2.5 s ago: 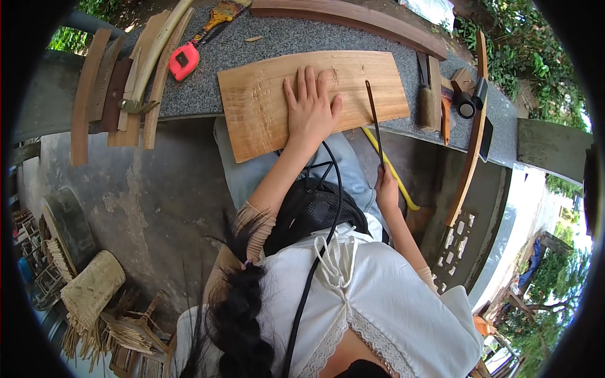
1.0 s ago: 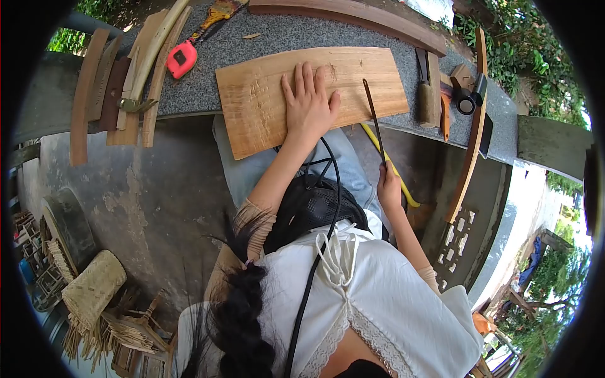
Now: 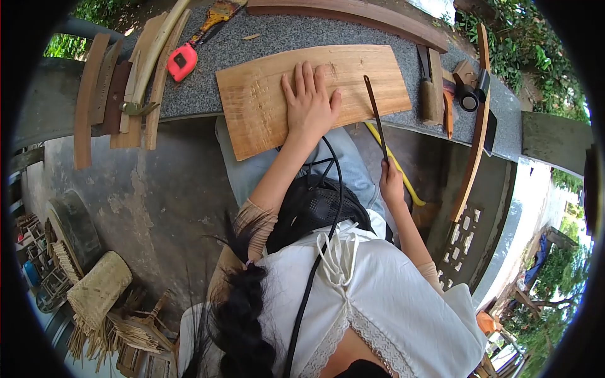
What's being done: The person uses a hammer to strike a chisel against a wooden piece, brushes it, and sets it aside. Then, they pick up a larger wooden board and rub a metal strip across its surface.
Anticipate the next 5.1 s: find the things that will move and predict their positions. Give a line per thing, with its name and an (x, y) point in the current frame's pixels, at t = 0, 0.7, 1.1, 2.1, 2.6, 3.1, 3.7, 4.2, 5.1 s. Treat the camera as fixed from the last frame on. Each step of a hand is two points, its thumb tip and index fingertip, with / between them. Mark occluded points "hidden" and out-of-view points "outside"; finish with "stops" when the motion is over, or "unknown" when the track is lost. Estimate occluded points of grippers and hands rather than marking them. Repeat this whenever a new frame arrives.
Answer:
thin dark metal strip: (379, 122) (372, 96) (371, 99) (373, 98) (374, 104) (373, 99) (378, 121) (379, 125) (373, 97)
right hand: (382, 162)/(384, 159) (376, 142)/(378, 138) (378, 146)/(380, 144) (377, 144)/(379, 143) (378, 148)/(379, 147) (379, 147)/(381, 145) (380, 159)/(382, 158) (380, 163)/(382, 161) (378, 144)/(379, 145)

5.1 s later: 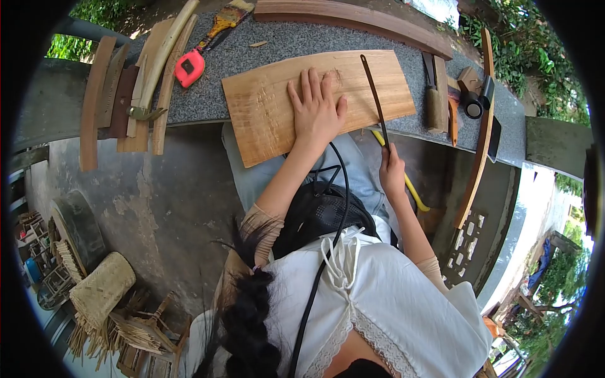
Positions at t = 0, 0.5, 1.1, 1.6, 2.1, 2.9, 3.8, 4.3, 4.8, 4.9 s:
thin dark metal strip: (379, 105) (380, 107) (384, 130) (384, 132) (384, 133) (379, 114) (382, 129) (382, 129) (382, 131) (380, 114)
right hand: (383, 152)/(385, 152) (383, 156)/(384, 154) (385, 166)/(387, 164) (386, 167)/(386, 166) (385, 166)/(386, 166) (382, 157)/(383, 156) (384, 165)/(386, 164) (385, 166)/(386, 165) (385, 165)/(386, 165) (382, 159)/(383, 159)

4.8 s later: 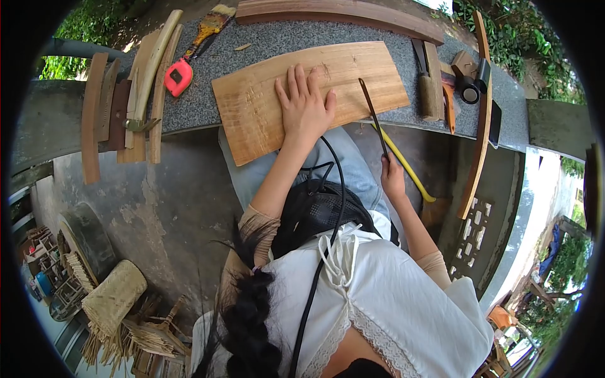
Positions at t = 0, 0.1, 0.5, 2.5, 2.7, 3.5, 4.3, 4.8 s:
thin dark metal strip: (377, 123) (373, 106) (376, 119) (371, 111) (371, 106) (374, 115) (379, 136) (380, 138)

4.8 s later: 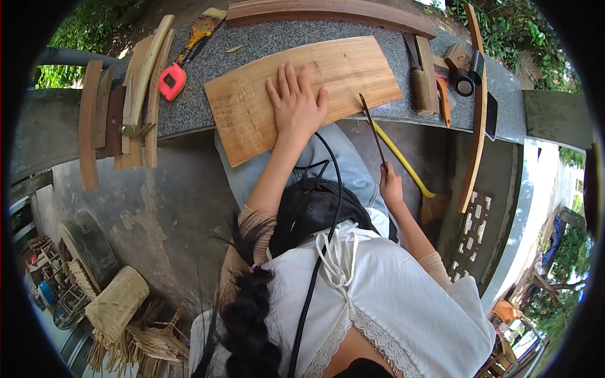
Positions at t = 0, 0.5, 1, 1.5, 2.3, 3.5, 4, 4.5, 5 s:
thin dark metal strip: (375, 134) (377, 136) (377, 135) (376, 129) (365, 101) (369, 113) (364, 99) (361, 91) (362, 93)
right hand: (380, 164)/(381, 162) (380, 166)/(382, 163) (381, 165)/(383, 163) (380, 160)/(381, 157) (374, 145)/(376, 143) (379, 153)/(381, 152) (376, 145)/(378, 143) (375, 141)/(377, 139) (375, 137)/(376, 135)

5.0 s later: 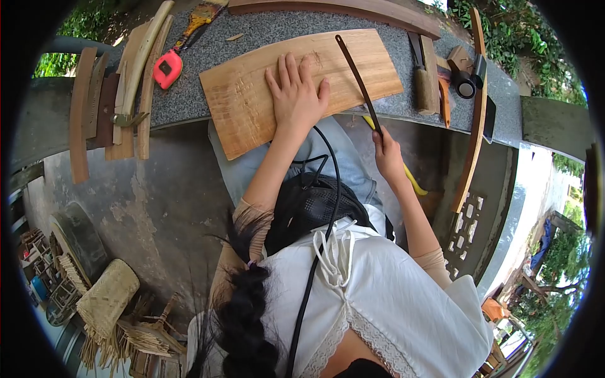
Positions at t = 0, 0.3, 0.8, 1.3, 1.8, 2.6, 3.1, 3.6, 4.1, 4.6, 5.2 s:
thin dark metal strip: (364, 89) (366, 89) (368, 97) (356, 102) (371, 96) (361, 90) (361, 87) (361, 89) (364, 93) (368, 101) (353, 114)
right hand: (374, 134)/(375, 132) (373, 131)/(375, 144) (377, 133)/(378, 148) (372, 137)/(373, 154) (374, 137)/(372, 150) (374, 138)/(375, 135) (373, 135)/(375, 132) (373, 136)/(375, 133) (372, 140)/(375, 137) (372, 141)/(371, 152) (372, 148)/(373, 164)

